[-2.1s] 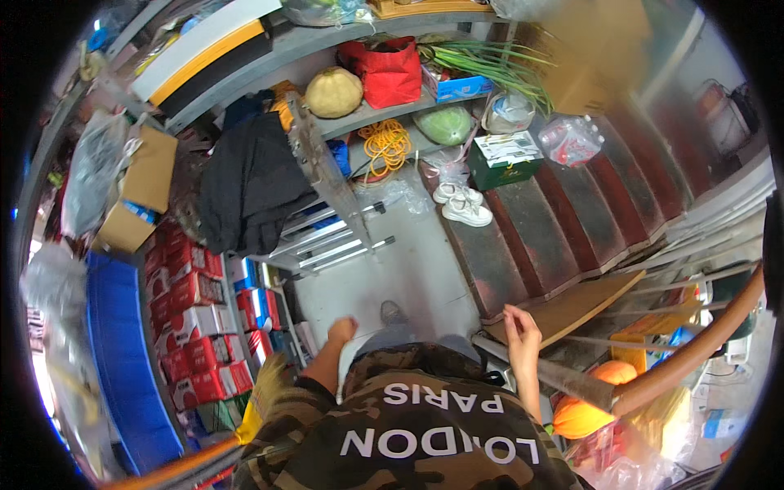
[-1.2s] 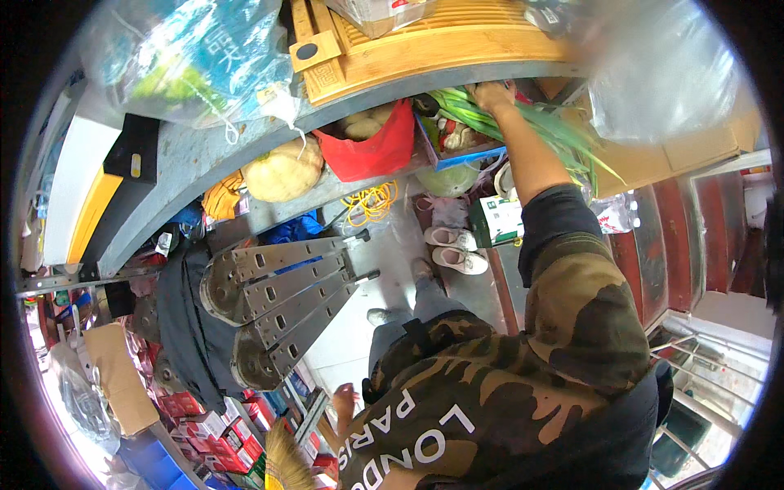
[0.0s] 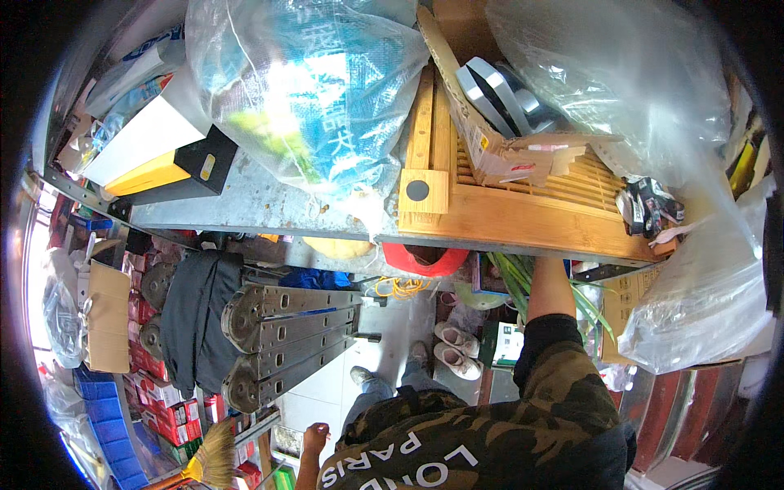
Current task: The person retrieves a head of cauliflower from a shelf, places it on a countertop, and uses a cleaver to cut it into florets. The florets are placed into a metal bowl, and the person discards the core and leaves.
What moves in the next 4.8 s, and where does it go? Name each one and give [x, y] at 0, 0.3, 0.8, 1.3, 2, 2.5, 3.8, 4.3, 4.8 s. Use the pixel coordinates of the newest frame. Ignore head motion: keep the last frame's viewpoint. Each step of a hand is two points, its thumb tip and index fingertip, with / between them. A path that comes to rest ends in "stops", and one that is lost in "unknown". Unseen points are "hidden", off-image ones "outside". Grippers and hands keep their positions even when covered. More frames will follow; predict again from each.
head of cauliflower: hidden hidden hidden hidden [495, 402] outside outside outside hidden
clear plastic bag: hidden hidden hidden [572, 257] [584, 423] outside outside hidden hidden
left hand: [325, 427]/[328, 429] [330, 420]/[330, 418] [329, 426]/[328, 421] [333, 407]/[334, 403] [371, 407]/[395, 373] [353, 480]/[372, 489] outside outside unknown
right hand: [556, 205]/[545, 204] [551, 207]/[542, 204] [563, 199]/[555, 193] [602, 232]/[597, 218] [504, 450]/[515, 429] outside outside outside unknown

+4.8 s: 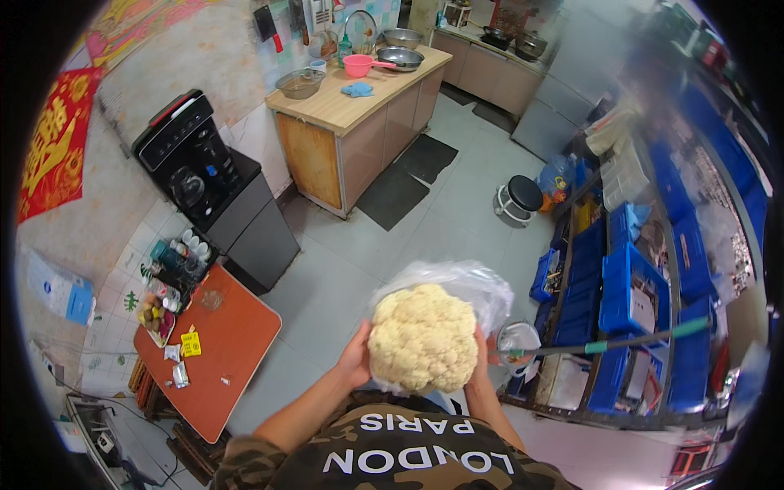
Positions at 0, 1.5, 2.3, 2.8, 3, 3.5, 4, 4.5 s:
head of cauliflower: [423, 338] [448, 59] [431, 55] [423, 47] [423, 48] stops
clear plastic bag: [466, 289] [455, 47] [439, 50] [436, 53] [435, 63] [437, 52] [438, 49] [446, 64]
left hand: [365, 320]/[393, 323] [431, 53]/[434, 58] [445, 57]/[428, 47] [425, 49]/[411, 46] stops
right hand: [477, 324]/[452, 317] [460, 57]/[452, 58] [445, 53]/[438, 58] [446, 53]/[440, 55] [448, 62]/[445, 66] [445, 50]/[443, 51] [433, 53]/[429, 51] [431, 57]/[425, 56]

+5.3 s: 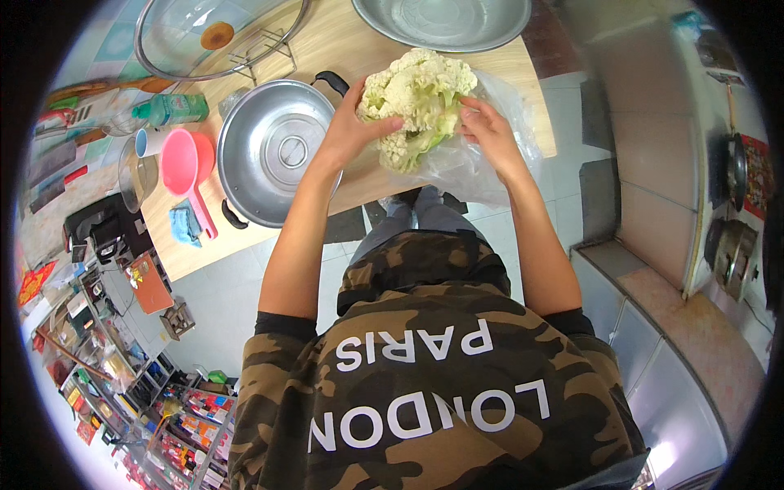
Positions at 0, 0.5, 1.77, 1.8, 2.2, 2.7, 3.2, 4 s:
head of cauliflower: [416, 105] [429, 106] [419, 113] [419, 114] [417, 120] [410, 142] [404, 137] [401, 139]
left hand: [406, 122]/[377, 81] [413, 118]/[395, 74] [407, 108]/[409, 67] [410, 113]/[412, 71] [413, 125]/[425, 93] [419, 169]/[432, 132] [411, 153]/[424, 126] [424, 158]/[432, 129]
right hand: [461, 111]/[460, 102] [490, 86]/[483, 70] [436, 127]/[450, 65] [436, 132]/[446, 65] [449, 125]/[432, 79] [388, 115]/[374, 106] [387, 105]/[376, 100] [390, 110]/[399, 102]

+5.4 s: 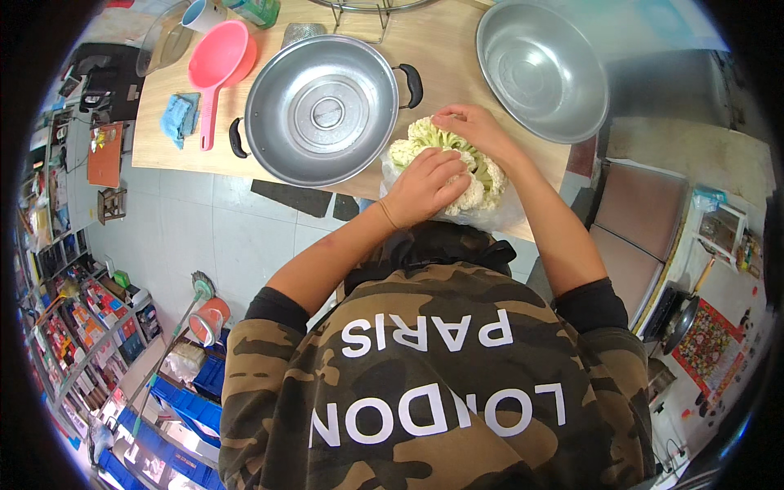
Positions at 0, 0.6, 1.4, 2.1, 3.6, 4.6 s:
head of cauliflower: [448, 164] [456, 157] [436, 114] [436, 114] [441, 116] [447, 143]
red-handled cleaver: hidden hidden hidden hidden [440, 138] [428, 125]
left hand: [454, 192]/[466, 179] [470, 181]/[489, 165] [146, 0]/[139, 3] unknown
right hand: [436, 123]/[436, 122] [509, 127]/[500, 117] [462, 27]/[473, 11] [447, 100]/[473, 83] [441, 199]/[440, 179] [416, 199]/[403, 198]

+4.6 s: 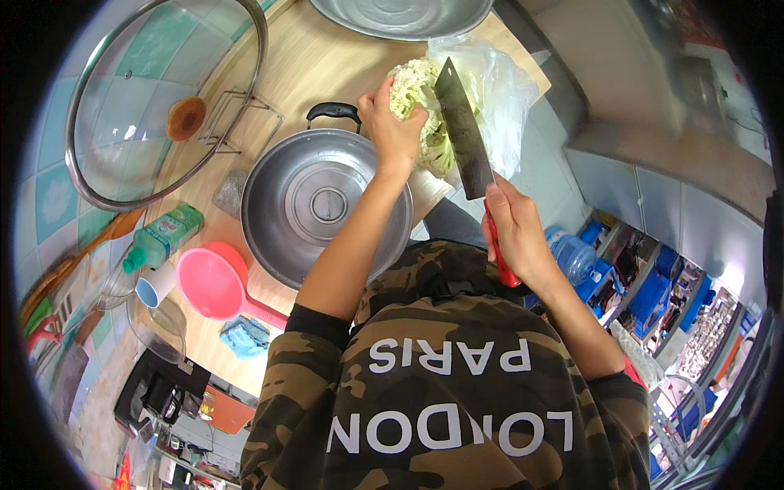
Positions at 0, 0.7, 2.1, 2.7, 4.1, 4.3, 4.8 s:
head of cauliflower: [431, 113] [431, 109] [436, 131] [453, 128] [444, 139] [444, 139] [443, 127]
red-handled cleaver: [468, 147] [484, 147] [515, 177] [519, 180] [551, 170] [538, 197] [547, 193]
large cauliflower floret: hidden [436, 113] [344, 229] stops
small stemmed cauliflower floret: hidden hidden hidden hidden [322, 205] [302, 218] [302, 218]
left hand: [420, 108]/[392, 77] [427, 125]/[423, 89] [418, 107]/[390, 110] [436, 115]/[409, 107] [327, 197]/[312, 159] [377, 141]/[395, 121] [444, 86]/[426, 65]
right hand: [493, 185]/[474, 189] [496, 173]/[481, 192] [539, 204]/[510, 194] [535, 207]/[510, 204] [583, 191]/[567, 216] [582, 215]/[561, 239] [570, 225]/[540, 220]

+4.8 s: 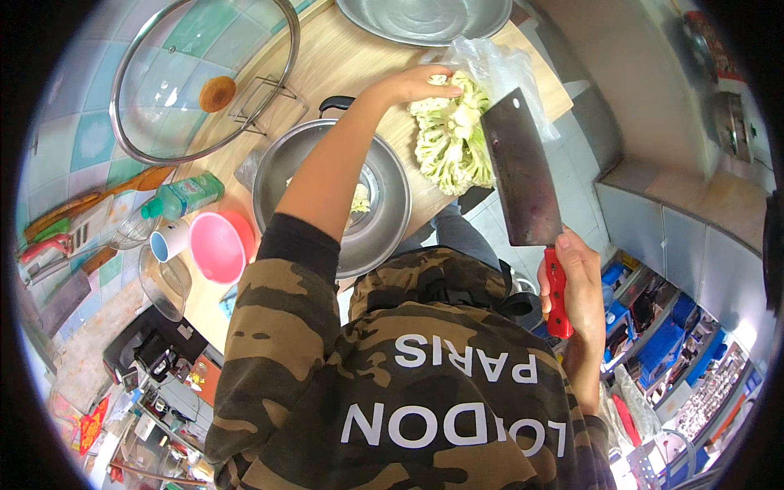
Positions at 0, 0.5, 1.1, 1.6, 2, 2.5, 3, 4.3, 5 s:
head of cauliflower: [453, 132] [452, 140] [467, 142] [466, 143] [467, 143] [452, 137] [460, 136] [464, 144] [460, 145]
red-handled cleaver: [524, 184] [492, 190] [490, 192] [486, 192] [483, 186] [501, 183] [500, 193] [512, 192] [522, 188]
round cauliflower floret: hidden hidden hidden hidden [440, 133] [321, 166] [341, 162] stops
left hand: [460, 94]/[449, 75] [450, 125]/[424, 111] [459, 153]/[429, 116] [454, 155]/[423, 122] [450, 151]/[426, 117] [335, 184]/[312, 147] [441, 144]/[444, 135] [352, 157]/[351, 125] [445, 123]/[413, 94]
right hand: [564, 234]/[535, 229] [521, 230]/[502, 224] [510, 237]/[503, 220] [508, 234]/[498, 224] [499, 224]/[490, 233] [526, 235]/[512, 222] [528, 244]/[511, 234] [543, 240]/[522, 227] [545, 235]/[524, 226]

